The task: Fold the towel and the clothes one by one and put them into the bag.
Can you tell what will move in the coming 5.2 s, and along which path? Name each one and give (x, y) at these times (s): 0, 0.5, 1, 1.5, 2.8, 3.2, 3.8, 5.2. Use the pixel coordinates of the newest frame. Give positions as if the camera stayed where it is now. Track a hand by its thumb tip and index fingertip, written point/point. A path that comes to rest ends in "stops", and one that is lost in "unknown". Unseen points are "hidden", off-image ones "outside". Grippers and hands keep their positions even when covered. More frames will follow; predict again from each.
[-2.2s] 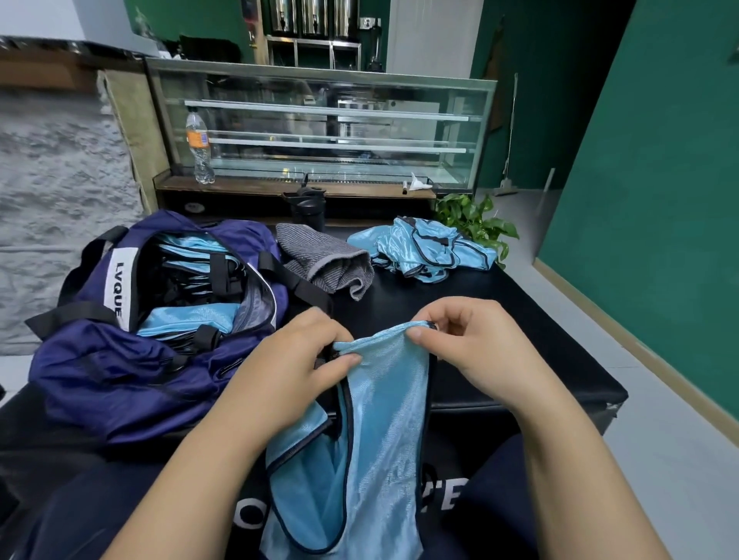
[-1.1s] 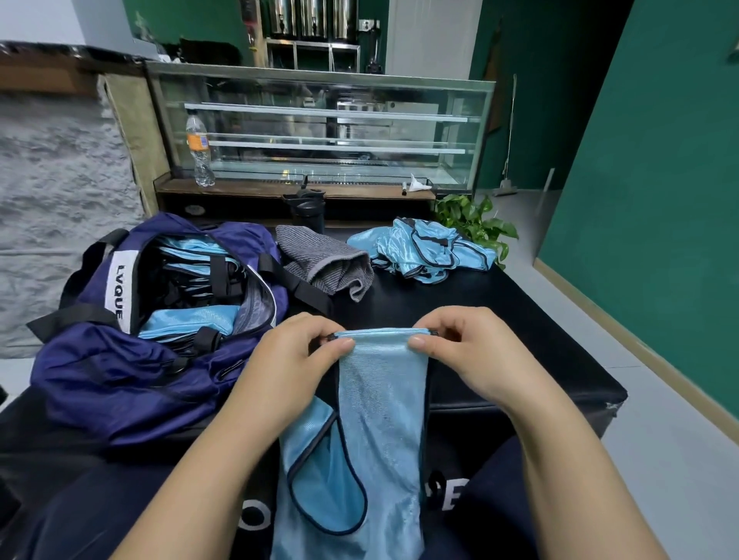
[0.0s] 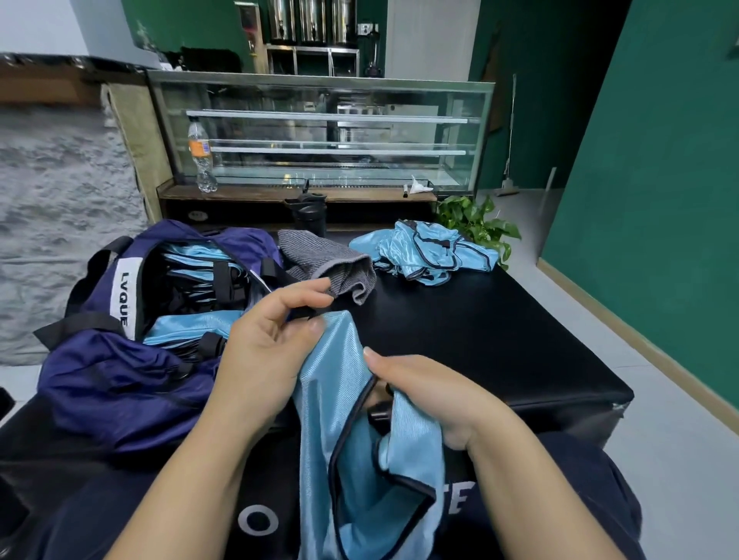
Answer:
light blue sports vest with black trim: (364, 462) (381, 433) (385, 422) (408, 408) (420, 457) (390, 455) (351, 464) (355, 437)
left hand: (324, 325)/(331, 311) (366, 341)/(346, 306) (359, 335)/(345, 240) (323, 267)/(345, 209) (377, 292)/(386, 279) (358, 266)/(380, 253) (392, 275)/(355, 275) (322, 262)/(338, 269)
right hand: (354, 355)/(343, 391) (409, 356)/(371, 296) (419, 346)/(371, 270) (444, 275)/(397, 195) (426, 225)/(426, 254) (497, 263)/(521, 264) (392, 261)/(362, 254) (433, 246)/(417, 236)

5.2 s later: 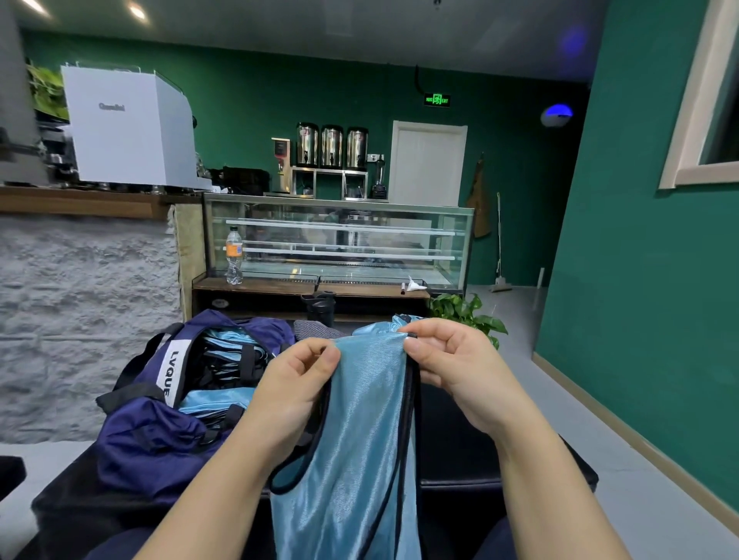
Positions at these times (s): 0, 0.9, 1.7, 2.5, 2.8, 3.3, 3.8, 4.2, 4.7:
light blue sports vest with black trim: (352, 462) (371, 458) (360, 403) (387, 394) (372, 410) (380, 387) (394, 382) (388, 381) (386, 407)
left hand: (338, 349)/(347, 353) (360, 349)/(349, 353) (351, 255)/(338, 255) (355, 386)/(322, 370) (349, 320)/(323, 326) (358, 290)/(360, 273) (358, 316)/(344, 309) (346, 341)/(357, 342) (349, 377)/(362, 370)
right hand: (402, 342)/(393, 336) (419, 329)/(412, 331) (377, 248)/(387, 256) (433, 218)/(427, 235) (458, 190)/(453, 203) (452, 178)/(449, 190) (433, 245)/(434, 256) (419, 277)/(420, 285) (409, 318)/(413, 324)

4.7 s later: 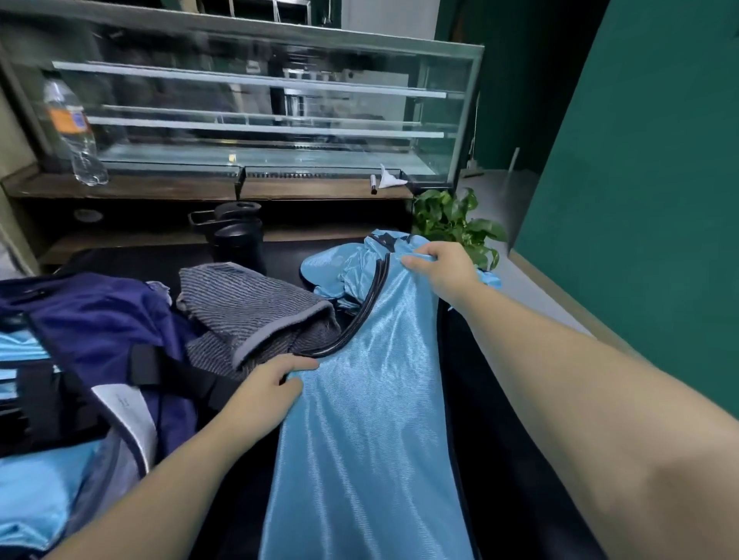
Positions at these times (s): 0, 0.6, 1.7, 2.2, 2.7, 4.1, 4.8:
light blue sports vest with black trim: (369, 433) (365, 489) (372, 504) (380, 514) (400, 477) outside outside
left hand: (296, 378)/(320, 362) (292, 400)/(321, 379) (297, 399)/(305, 378) (329, 381)/(305, 401) (336, 328)/(340, 336) (497, 540)/(482, 456) (500, 523)/(488, 452)
right hand: (402, 255)/(409, 268) (398, 406)/(383, 391) (412, 405)/(446, 400) (436, 419)/(455, 423) (452, 363)/(465, 357) (530, 504)/(547, 494) (500, 507)/(493, 474)

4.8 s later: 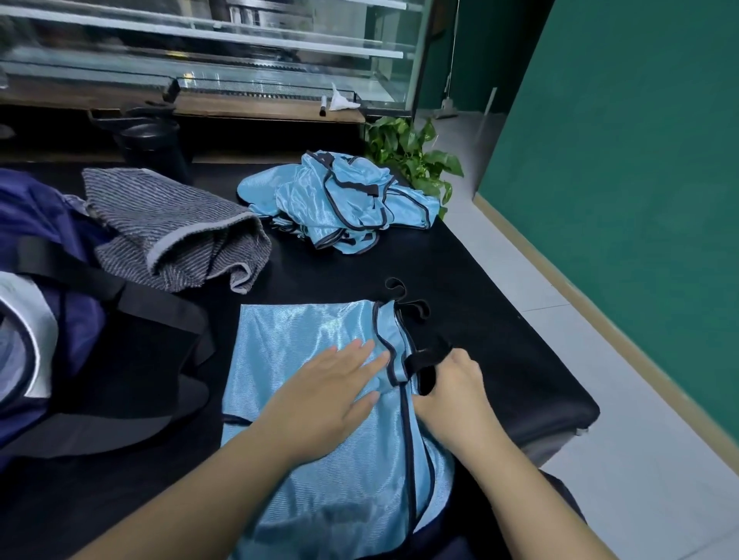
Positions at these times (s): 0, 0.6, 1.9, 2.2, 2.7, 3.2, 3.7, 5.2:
light blue sports vest with black trim: (346, 439) (341, 436) (342, 443) (345, 441) (338, 430) (334, 426) (336, 416) (350, 397)
left hand: (387, 388)/(391, 339) (377, 374)/(374, 358) (384, 392)/(399, 359) (381, 378)/(402, 351) (278, 416)/(341, 369) (344, 370)/(351, 322) (283, 305)/(264, 296) (264, 440)/(269, 422)
right hand: (402, 387)/(400, 362) (394, 380)/(392, 367) (431, 381)/(418, 374) (436, 387)/(412, 355) (414, 387)/(402, 376) (348, 313)/(334, 288) (384, 312)/(373, 297) (451, 407)/(449, 380)

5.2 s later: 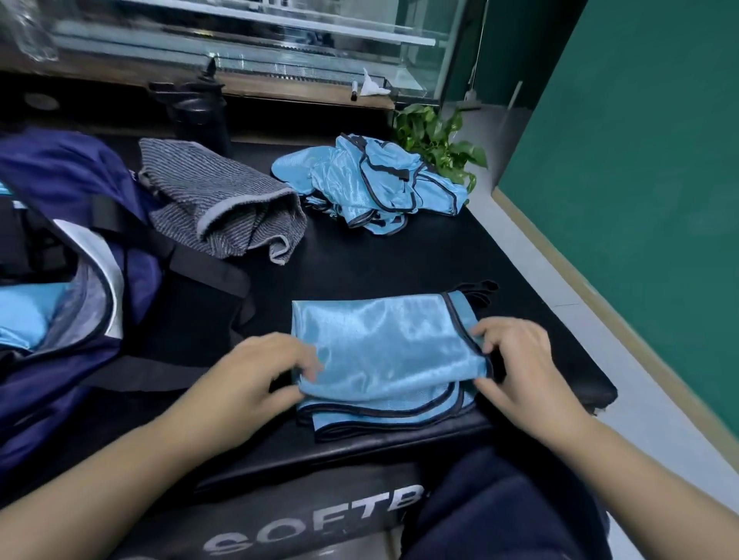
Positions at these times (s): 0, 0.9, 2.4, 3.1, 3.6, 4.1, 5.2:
light blue sports vest with black trim: (387, 360) (385, 362) (368, 318) (370, 320) (331, 300) (145, 293) (30, 318)
left hand: (312, 389)/(318, 373) (335, 306)/(335, 295) (325, 321)/(315, 334) (342, 298)/(311, 321) (306, 265)/(294, 264) (106, 216)/(90, 161) outside
right hand: (477, 379)/(479, 351) (415, 402)/(413, 400) (424, 305)/(437, 338) (420, 288)/(425, 315) (328, 244)/(323, 185) (112, 204)/(140, 205) (32, 292)/(24, 287)

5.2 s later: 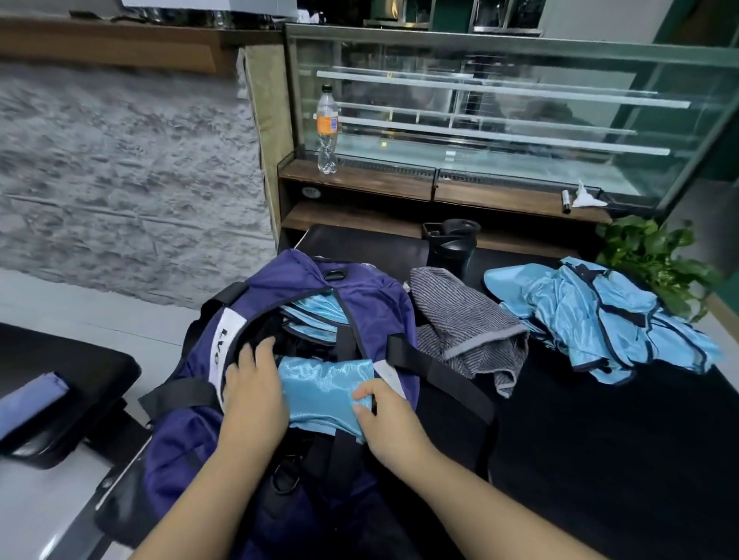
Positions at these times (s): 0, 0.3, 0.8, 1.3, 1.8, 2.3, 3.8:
light blue sports vest with black trim: (326, 395) (313, 394) (304, 396) (288, 401) stops
light blue sports vest with black trim: (598, 318) (598, 318) (598, 318) (598, 318) (598, 318) (598, 318) (605, 385)
left hand: (263, 399)/(265, 349) (279, 380)/(266, 361) (304, 401)/(295, 373) (415, 417)/(410, 369) (537, 440)/(527, 394) (507, 422)/(506, 405) (546, 437)/(566, 405)
right hand: (358, 400)/(353, 393) (336, 406)/(333, 401) (337, 431)/(327, 397) (396, 415)/(381, 399) (579, 455)/(577, 427) (593, 383)/(620, 361) (595, 486)/(592, 489)

